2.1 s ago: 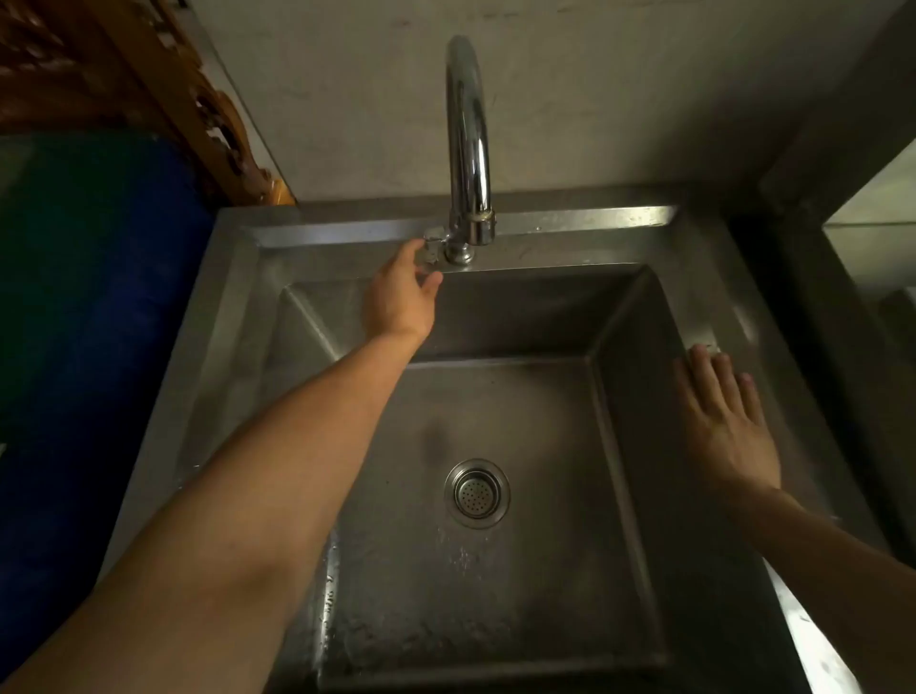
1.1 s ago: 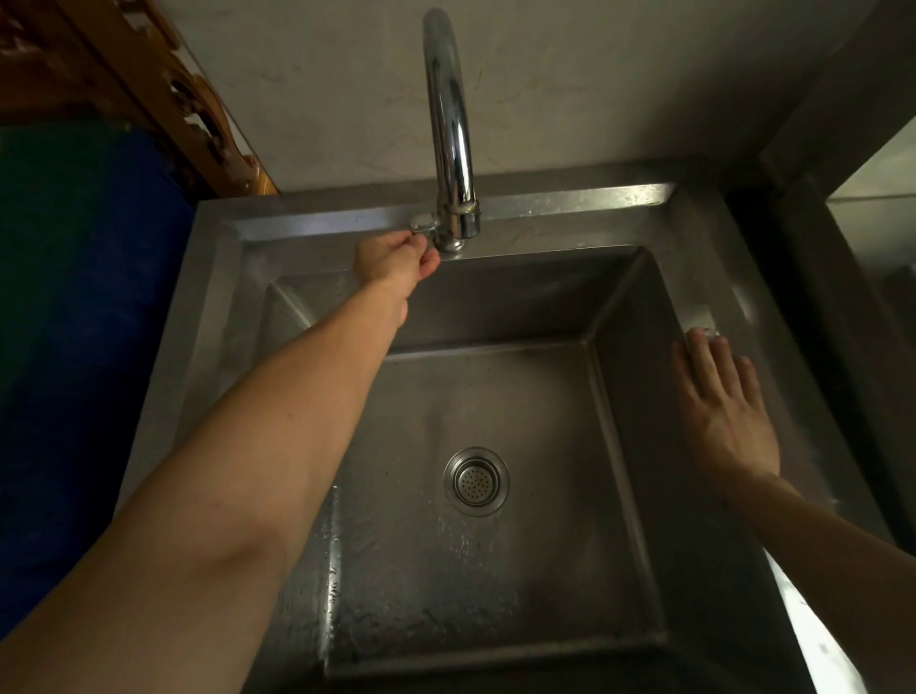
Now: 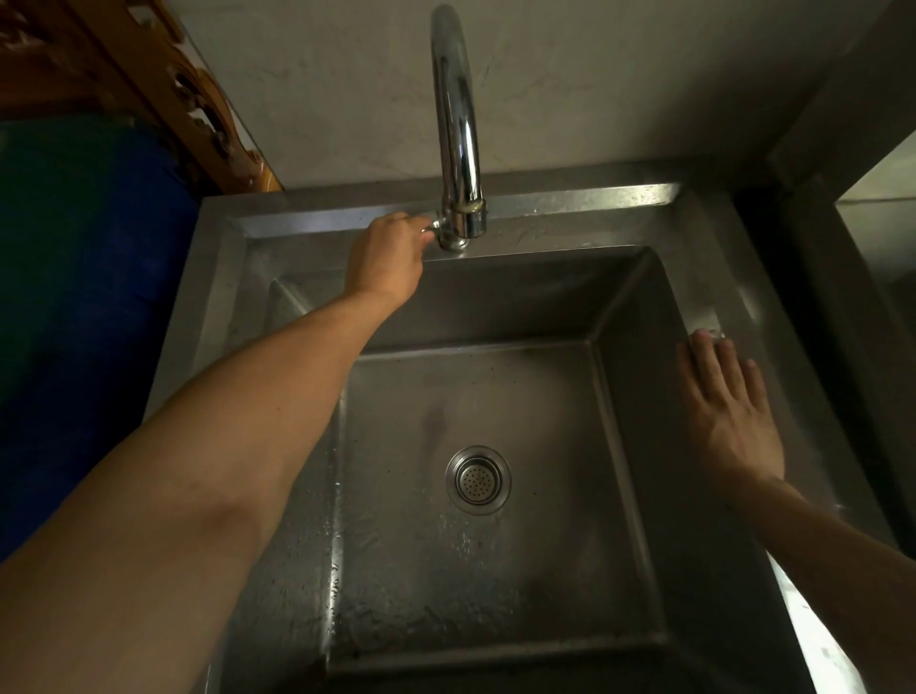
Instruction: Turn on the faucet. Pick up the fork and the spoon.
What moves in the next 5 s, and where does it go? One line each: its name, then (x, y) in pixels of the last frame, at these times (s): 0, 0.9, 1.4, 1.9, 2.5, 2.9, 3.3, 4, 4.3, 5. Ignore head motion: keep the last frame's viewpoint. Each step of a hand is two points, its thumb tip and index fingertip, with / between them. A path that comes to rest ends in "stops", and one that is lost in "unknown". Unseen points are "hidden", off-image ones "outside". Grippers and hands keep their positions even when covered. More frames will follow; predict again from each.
left hand: (418, 239)/(422, 245) (419, 235)/(421, 241) (428, 253)/(409, 218) (649, 176)/(579, 9) unknown
right hand: (699, 420)/(691, 345) (700, 426)/(690, 346) (648, 379)/(669, 315) outside unknown

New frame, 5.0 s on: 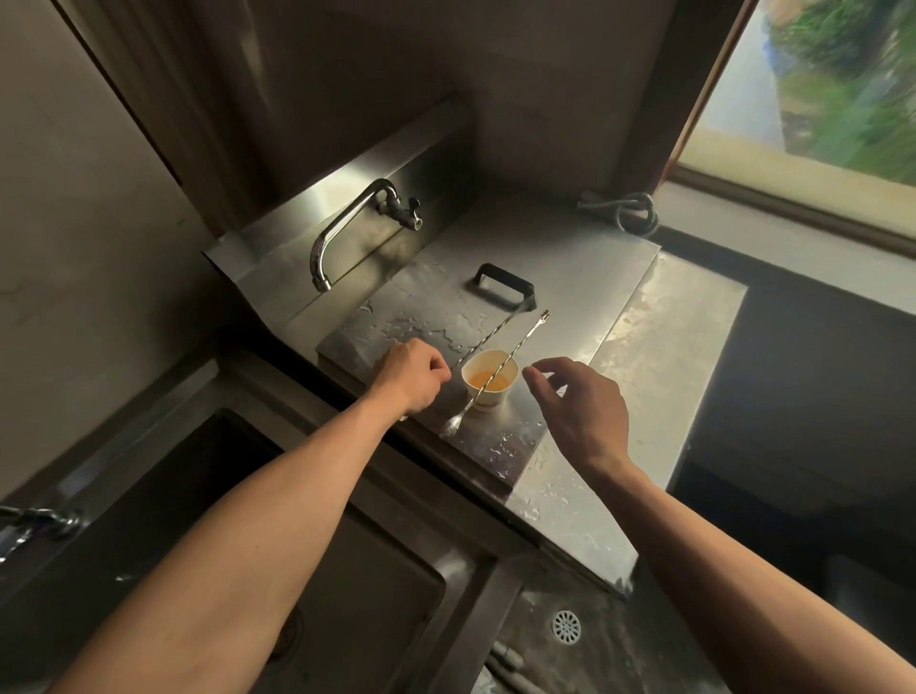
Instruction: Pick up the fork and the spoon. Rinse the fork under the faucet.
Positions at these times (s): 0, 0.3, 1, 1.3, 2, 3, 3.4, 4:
twisted metal bar spoon with fork end: (465, 358) (442, 338) (109, 494) outside (73, 671) (27, 693) (22, 693) outside
left hand: (445, 371)/(446, 380) (420, 367)/(419, 372) (86, 576)/(95, 568) outside outside outside outside outside
right hand: (528, 361)/(532, 365) (493, 343)/(497, 341) (89, 442)/(89, 446) outside (45, 634)/(47, 627) (32, 598)/(31, 589) (28, 595)/(28, 594) (15, 586)/(25, 591)

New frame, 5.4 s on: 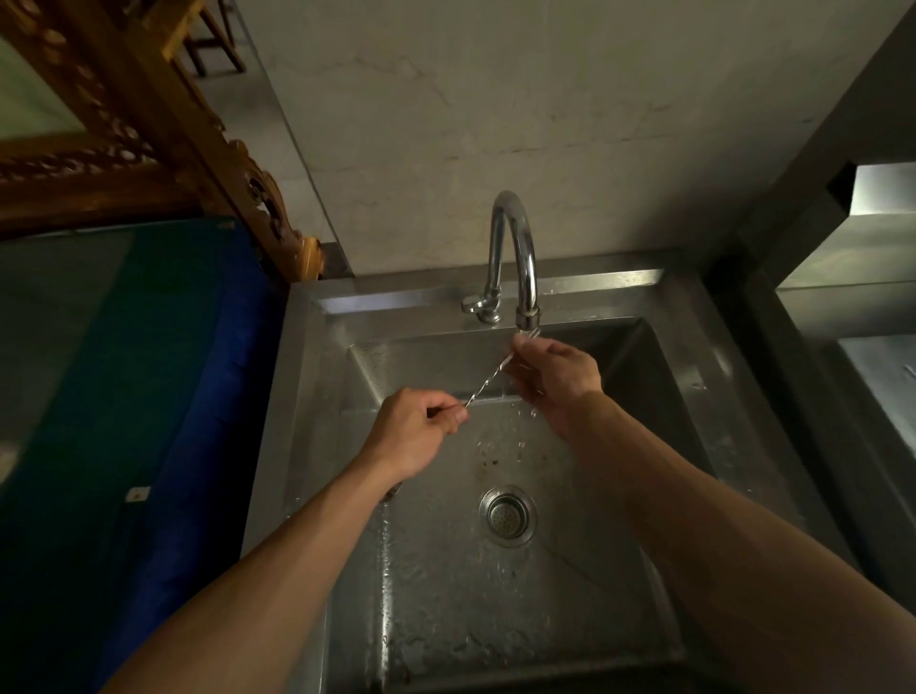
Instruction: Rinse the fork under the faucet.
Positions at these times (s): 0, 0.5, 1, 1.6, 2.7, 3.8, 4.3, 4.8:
twisted metal bar spoon with fork end: (467, 403) (471, 400) (514, 353) (571, 367) (609, 391) (613, 391) (593, 384) (569, 376)
left hand: (464, 410)/(467, 420) (467, 407)/(471, 418) (503, 354)/(516, 351) (545, 368)/(567, 360) (535, 347)/(534, 344) (532, 341)/(542, 330) (541, 329)/(526, 322) (526, 335)/(505, 315)
right hand: (517, 338)/(517, 348) (512, 342)/(511, 352) (550, 331)/(537, 343) (584, 370)/(572, 370) (626, 392)/(614, 399) (615, 393)/(613, 411) (595, 384)/(588, 402) (574, 379)/(566, 397)

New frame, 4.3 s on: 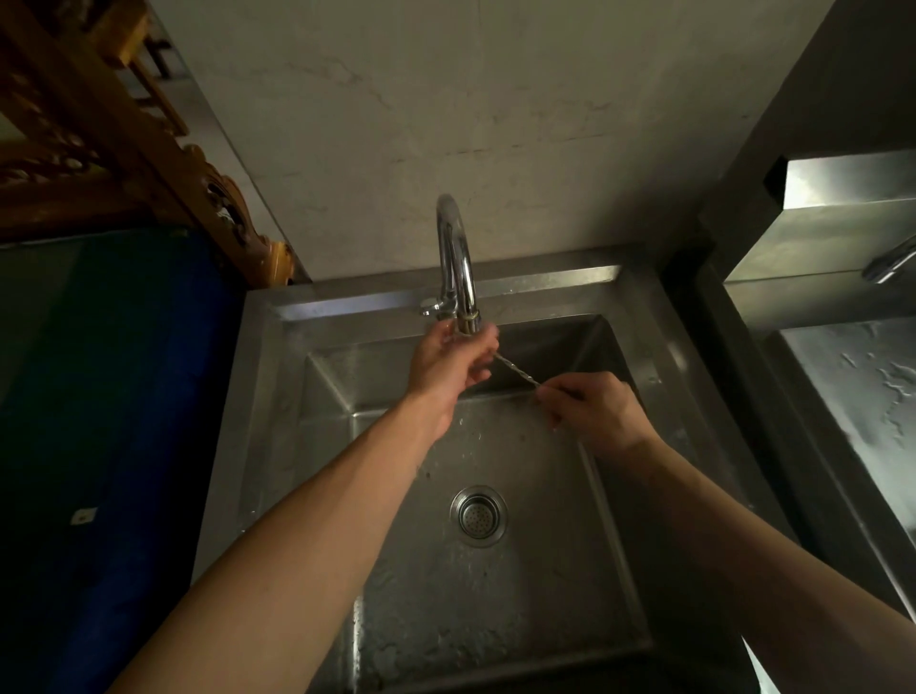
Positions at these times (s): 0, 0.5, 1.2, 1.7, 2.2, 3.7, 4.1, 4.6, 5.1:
twisted metal bar spoon with fork end: (540, 385) (514, 378) (557, 400) (544, 389) (541, 379) (486, 365) (435, 349) (460, 481) (469, 562)
left hand: (487, 332)/(474, 325) (473, 338)/(452, 319) (482, 342)/(486, 345) (471, 340)/(472, 337) (472, 332)/(473, 323) (481, 343)/(477, 338) (433, 338)/(428, 336) (430, 466)/(435, 482) (443, 558)/(448, 555)
right hand: (541, 385)/(533, 403) (519, 381)/(513, 399) (559, 403)/(560, 415) (551, 385)/(544, 385) (548, 376)/(544, 382) (493, 372)/(486, 361) (445, 356)/(440, 353) (499, 469)/(482, 468) (501, 554)/(487, 557)

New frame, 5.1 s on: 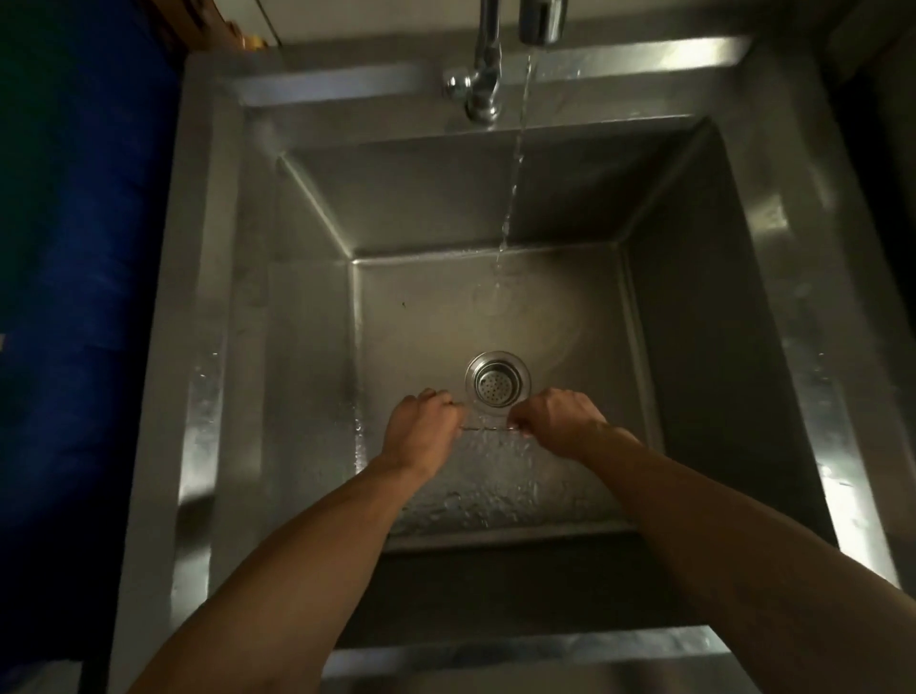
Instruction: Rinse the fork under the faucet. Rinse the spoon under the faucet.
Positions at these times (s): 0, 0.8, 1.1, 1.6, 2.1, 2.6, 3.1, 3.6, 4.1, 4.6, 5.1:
twisted metal bar spoon with fork end: (490, 429) (500, 449) stops
twisted metal bar spoon with fork end: hidden hidden hidden outside outside outside outside outside (766, 113) (653, 165) (677, 141)
left hand: (456, 423)/(461, 419) (464, 442)/(472, 436) (513, 397)/(508, 389) (872, 173)/(852, 143) outside outside outside outside (778, 128)/(745, 137) (491, 119)/(484, 171) (482, 164)/(505, 182)
right hand: (524, 423)/(507, 425) (527, 440)/(520, 428) (547, 391)/(542, 381) outside outside outside outside outside (826, 59)/(849, 35) (665, 148)/(663, 141) (687, 126)/(686, 122)

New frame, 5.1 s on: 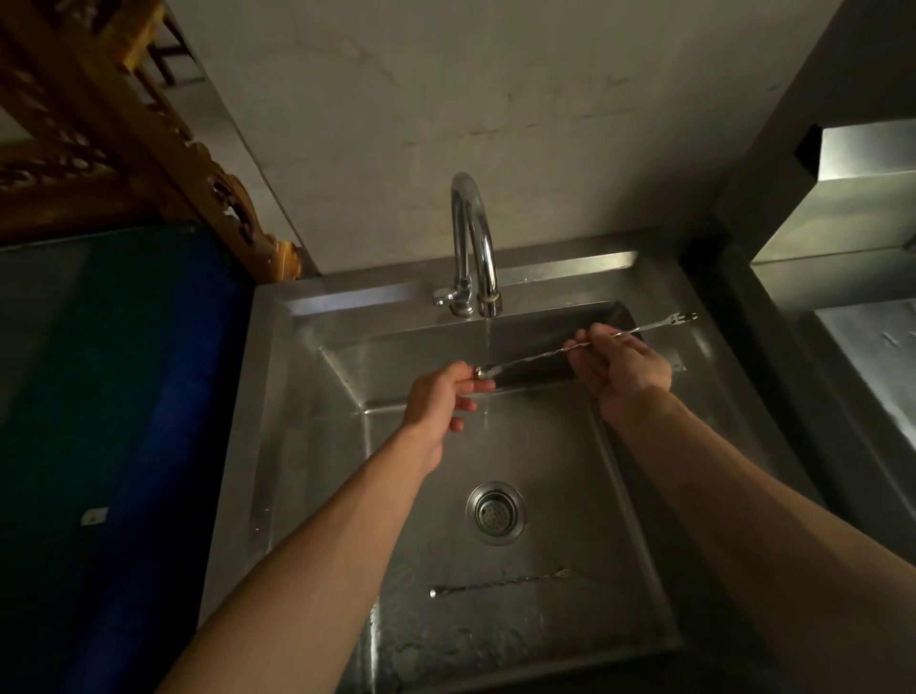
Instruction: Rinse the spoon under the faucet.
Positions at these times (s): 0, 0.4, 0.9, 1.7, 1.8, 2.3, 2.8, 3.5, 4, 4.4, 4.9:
twisted metal bar spoon with fork end: (584, 345) (588, 320) (585, 316) (575, 315) (582, 309) (582, 305) (552, 311) (461, 362) (439, 396) (439, 396) (422, 401)
left hand: (465, 365)/(481, 374) (481, 349)/(490, 354) (477, 338)/(480, 341) (483, 347)/(486, 339) (488, 347)/(488, 335) (496, 339)/(490, 345) (489, 344)/(483, 355) (442, 379)/(448, 388) (434, 392)/(441, 400) (448, 380)/(455, 391) (423, 391)/(430, 401)
right hand: (590, 333)/(588, 332) (592, 309)/(596, 310) (589, 304)/(590, 302) (583, 301)/(585, 299) (587, 298)/(589, 295) (589, 292)/(590, 290) (562, 298)/(561, 294) (483, 330)/(478, 337) (471, 350)/(472, 352) (490, 336)/(487, 336) (485, 326)/(477, 333)

